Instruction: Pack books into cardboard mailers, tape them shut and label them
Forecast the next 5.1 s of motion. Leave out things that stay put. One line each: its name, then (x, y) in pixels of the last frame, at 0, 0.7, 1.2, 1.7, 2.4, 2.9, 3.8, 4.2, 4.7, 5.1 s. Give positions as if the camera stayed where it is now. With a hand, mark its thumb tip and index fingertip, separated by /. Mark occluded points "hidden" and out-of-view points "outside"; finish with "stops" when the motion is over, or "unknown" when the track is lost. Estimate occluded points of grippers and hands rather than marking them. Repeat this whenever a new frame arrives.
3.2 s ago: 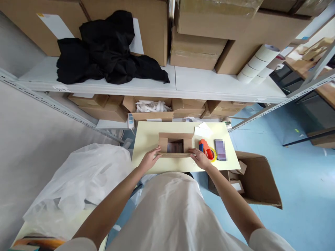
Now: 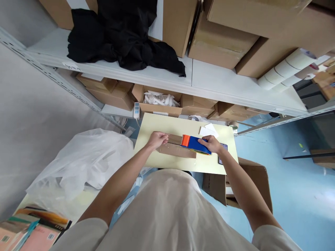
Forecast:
small brown cardboard box: (176, 146) (177, 146) (179, 147) (180, 145) (178, 141) (176, 142) (178, 142) (179, 142) (178, 142) (179, 138)
blue and orange tape dispenser with yellow roll: (196, 144) (196, 146) (195, 146) (211, 151) (205, 150) (199, 150) (208, 151) stops
left hand: (170, 136)/(168, 138) (162, 142)/(160, 140) (169, 157)/(173, 133) (166, 153)/(172, 132) (193, 157)/(194, 138) (193, 158)/(194, 151) unknown
right hand: (198, 141)/(204, 147) (197, 141)/(205, 148) (196, 141)/(204, 147) (211, 146)/(218, 153) (207, 147)/(213, 151) (198, 147)/(202, 149) (198, 157)/(204, 148) (193, 145)/(192, 141) (192, 143)/(190, 140) (191, 143)/(190, 138)

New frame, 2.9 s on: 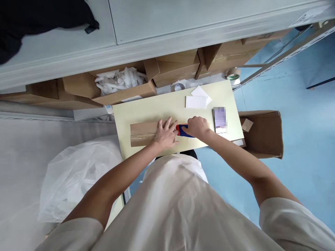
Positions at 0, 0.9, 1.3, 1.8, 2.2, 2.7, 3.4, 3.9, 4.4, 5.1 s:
small brown cardboard box: (152, 134) (151, 136) (150, 137) (153, 135) (153, 129) (162, 122) (160, 127) (156, 129) (146, 136) (144, 137)
blue and orange tape dispenser with yellow roll: (187, 130) (198, 126) (199, 126) (199, 126) (199, 126) (198, 126) (195, 127) (193, 140) (181, 145) (176, 145)
right hand: (182, 128)/(189, 127) (187, 138)/(192, 126) (174, 131)/(173, 124) (175, 126)/(172, 122) (174, 125)/(173, 119) (189, 136)/(193, 130) (201, 133)/(200, 134) (194, 133)/(190, 141) (181, 138)/(177, 143) (175, 139)/(172, 143)

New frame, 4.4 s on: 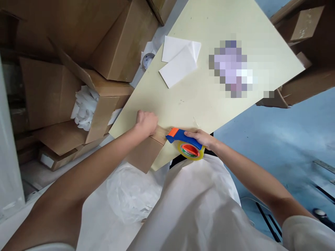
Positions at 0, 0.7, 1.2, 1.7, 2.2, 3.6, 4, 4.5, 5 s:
small brown cardboard box: (147, 149) (142, 155) (146, 150) (142, 147) (144, 146) (138, 150) (137, 151) (143, 142) (143, 145)
blue and orange tape dispenser with yellow roll: (187, 143) (181, 146) (173, 136) (162, 121) (181, 140) (166, 120) (186, 135) (162, 115) (180, 129)
left hand: (161, 125)/(153, 127) (155, 148)/(158, 131) (149, 137)/(147, 122) (156, 135)/(146, 113) (153, 134)/(140, 114) (154, 137)/(144, 121) (156, 137)/(145, 121) (149, 130)/(130, 117) (148, 128)/(132, 113)
right hand: (184, 132)/(184, 139) (178, 136)/(178, 141) (174, 121)/(168, 125) (163, 117)/(163, 106) (191, 142)/(176, 127) (173, 121)/(160, 108) (194, 138)/(180, 122) (171, 120)/(162, 102) (189, 133)/(177, 114)

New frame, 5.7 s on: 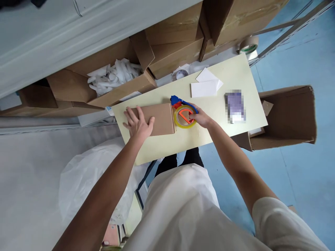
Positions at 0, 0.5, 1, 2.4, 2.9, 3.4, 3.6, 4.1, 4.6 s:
small brown cardboard box: (152, 120) (150, 117) (146, 115) (144, 136) (144, 134) (144, 135) (146, 143) (155, 138) (158, 133)
blue and orange tape dispenser with yellow roll: (184, 114) (186, 121) (193, 115) hidden outside stops
left hand: (154, 117)/(139, 105) (170, 120)/(164, 105) (171, 124)/(166, 108) (152, 134)/(135, 119) (149, 146)/(128, 130) (147, 146)/(140, 133) (142, 144)/(142, 137) (144, 131)/(150, 128) (144, 128)/(134, 120)
right hand: (189, 118)/(185, 105) (193, 125)/(187, 111) (196, 111)/(184, 109) unknown

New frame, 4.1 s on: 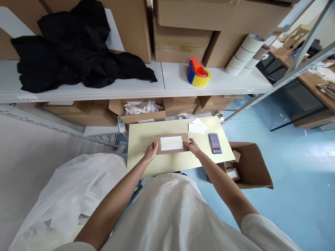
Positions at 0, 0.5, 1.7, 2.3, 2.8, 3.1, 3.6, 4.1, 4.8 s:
small brown cardboard box: (171, 144) (176, 139) (187, 130) (187, 130) (187, 130) (187, 130) (187, 130) (176, 140) (170, 142)
white adhesive label: (196, 128) (196, 128) (194, 130) (186, 120) (182, 122) (181, 125) (173, 125) (164, 144) (176, 135)
left hand: (158, 143)/(159, 144) (159, 141)/(153, 134) (196, 131)/(196, 129) (191, 124)/(190, 124) (196, 120)/(196, 122) (194, 119)/(193, 122) (179, 116)/(177, 118) (166, 136)/(165, 139) (169, 145)/(167, 144)
right hand: (185, 142)/(186, 140) (190, 138)/(190, 135) (197, 132)/(198, 133) (199, 121)/(198, 120) (198, 121)/(196, 123) (198, 126)/(195, 120) (197, 129)/(197, 120) (186, 149)/(189, 135) (178, 142)/(179, 133)

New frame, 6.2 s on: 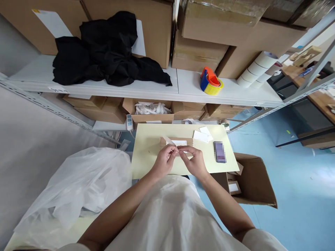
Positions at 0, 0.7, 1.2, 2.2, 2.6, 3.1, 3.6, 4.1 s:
white adhesive label: (171, 144) (187, 134) (195, 144) (192, 155) (183, 152) (177, 146) stops
left hand: (177, 152)/(178, 155) (150, 117)/(149, 119) (150, 108)/(151, 106) (183, 152)/(180, 154) (172, 150)/(170, 150) (168, 144)/(163, 139) (165, 143)/(161, 138) (174, 163)/(177, 150)
right hand: (180, 152)/(177, 152) (201, 142)/(201, 146) (203, 148)/(201, 150) (204, 150)/(202, 153) (194, 149)/(192, 151) (186, 144)/(186, 145) (188, 145)/(190, 138) (177, 156)/(179, 143)

